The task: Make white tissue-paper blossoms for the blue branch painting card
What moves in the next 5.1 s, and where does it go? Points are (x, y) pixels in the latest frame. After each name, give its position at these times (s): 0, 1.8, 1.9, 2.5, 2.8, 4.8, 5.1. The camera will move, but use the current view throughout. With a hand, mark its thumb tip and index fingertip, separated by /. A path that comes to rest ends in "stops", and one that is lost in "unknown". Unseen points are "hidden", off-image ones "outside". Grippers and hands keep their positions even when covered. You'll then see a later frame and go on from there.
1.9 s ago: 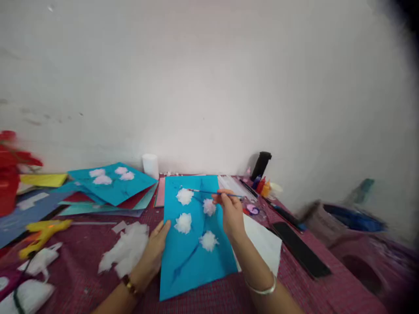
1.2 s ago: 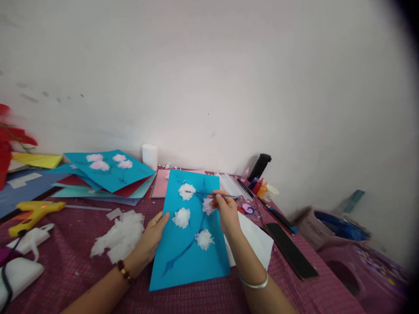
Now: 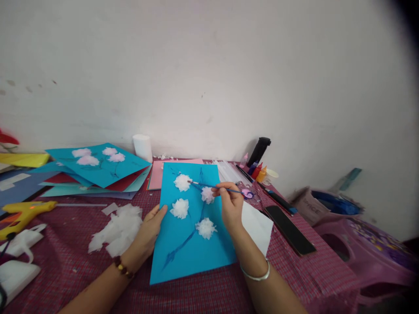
blue branch painting card with tissue blossoms: (191, 216) (184, 207) (186, 209) (193, 218) (195, 220) (189, 218) (191, 218)
thin blue paintbrush: (215, 188) hidden hidden (218, 193) (213, 196) (267, 190) (254, 184)
left hand: (170, 208)/(173, 203) (163, 203)/(158, 199) (163, 203)/(159, 200) (172, 208)/(172, 205) (176, 210)/(177, 206) (170, 209)/(167, 204) (171, 208)/(168, 204)

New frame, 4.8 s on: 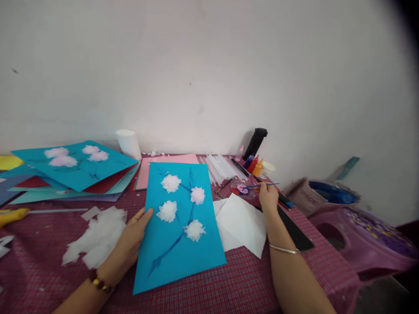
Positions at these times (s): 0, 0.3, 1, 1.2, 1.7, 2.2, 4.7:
blue branch painting card with tissue blossoms: (179, 219) (180, 220) (184, 230) (185, 230) (184, 232) (184, 232) (178, 223)
thin blue paintbrush: (263, 185) (249, 179) (212, 190) (214, 190) (209, 196) (209, 196) (261, 182)
left hand: (156, 211)/(155, 205) (156, 210)/(155, 205) (162, 214)/(159, 209) (161, 215)/(158, 209) (163, 215)/(163, 210) (164, 215)/(165, 211) (162, 216)/(156, 205)
right hand: (262, 182)/(259, 185) (255, 177)/(250, 179) (216, 189)/(213, 189) (218, 188)/(215, 189) (211, 194)/(207, 195) (210, 195)/(205, 196) (263, 182)/(259, 184)

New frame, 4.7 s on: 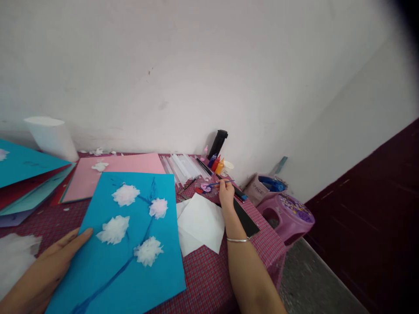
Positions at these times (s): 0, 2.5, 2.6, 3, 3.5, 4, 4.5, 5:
blue branch painting card with tissue blossoms: (128, 238) (124, 243) (130, 242) (132, 249) (130, 253) stops
thin blue paintbrush: (221, 181) (219, 181) (222, 181) (185, 186) (162, 197) (165, 195) (176, 193) (183, 192)
left hand: (102, 234)/(94, 221) (100, 231)/(97, 224) (99, 229)/(101, 227) (105, 232)/(113, 228) (106, 234)/(114, 219) (103, 240)/(114, 225) (100, 242)/(108, 232) (97, 238)/(110, 228)
right hand: (223, 180)/(219, 182) (222, 179)/(219, 181) (222, 178)/(220, 182) (193, 184)/(188, 184) (167, 197)/(162, 196) (170, 195)/(163, 195) (185, 191)/(179, 192) (194, 191)/(190, 188)

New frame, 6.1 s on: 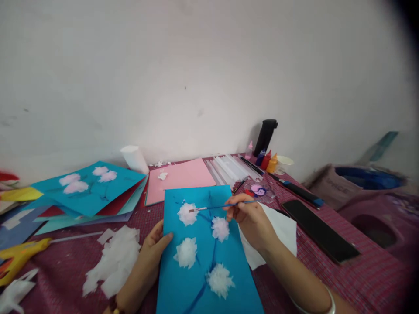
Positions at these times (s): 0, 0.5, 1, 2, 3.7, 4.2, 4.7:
blue branch painting card with tissue blossoms: (202, 261) (202, 262) (201, 262) (200, 267) (198, 275) (197, 271) (196, 268)
thin blue paintbrush: (223, 206) (223, 209) (224, 209) (224, 210) (234, 197) (281, 181) (280, 183)
right hand: (237, 204)/(232, 205) (234, 208)/(228, 210) (233, 208)/(226, 210) (230, 208)/(222, 211) (242, 192)/(236, 194) (285, 179)/(282, 180) (285, 180)/(284, 181)

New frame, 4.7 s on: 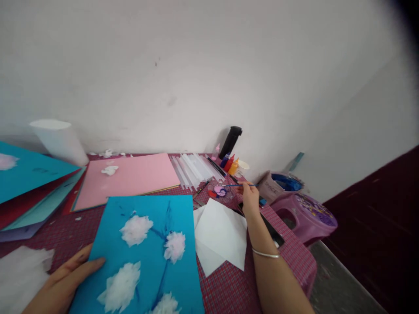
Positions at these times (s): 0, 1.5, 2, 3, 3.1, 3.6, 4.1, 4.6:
blue branch painting card with tissue blossoms: (142, 290) (144, 305) (145, 305) (145, 308) (145, 308) (142, 306) (148, 299) (136, 284)
thin blue paintbrush: (239, 185) (176, 223) (179, 225) (184, 219) (184, 220) (189, 214) (185, 218) (221, 185)
left hand: (114, 258)/(112, 232) (118, 256)/(124, 240) (116, 257)/(122, 241) (114, 257)/(121, 234) (114, 257)/(121, 234) (115, 255)/(124, 233) (117, 258)/(118, 240) (108, 255)/(104, 236)
right hand: (244, 183)/(242, 184) (185, 213)/(180, 219) (186, 219)/(180, 223) (190, 214)/(184, 218) (189, 214)/(185, 218) (194, 211)/(189, 214) (193, 212)/(186, 215) (226, 186)/(221, 186)

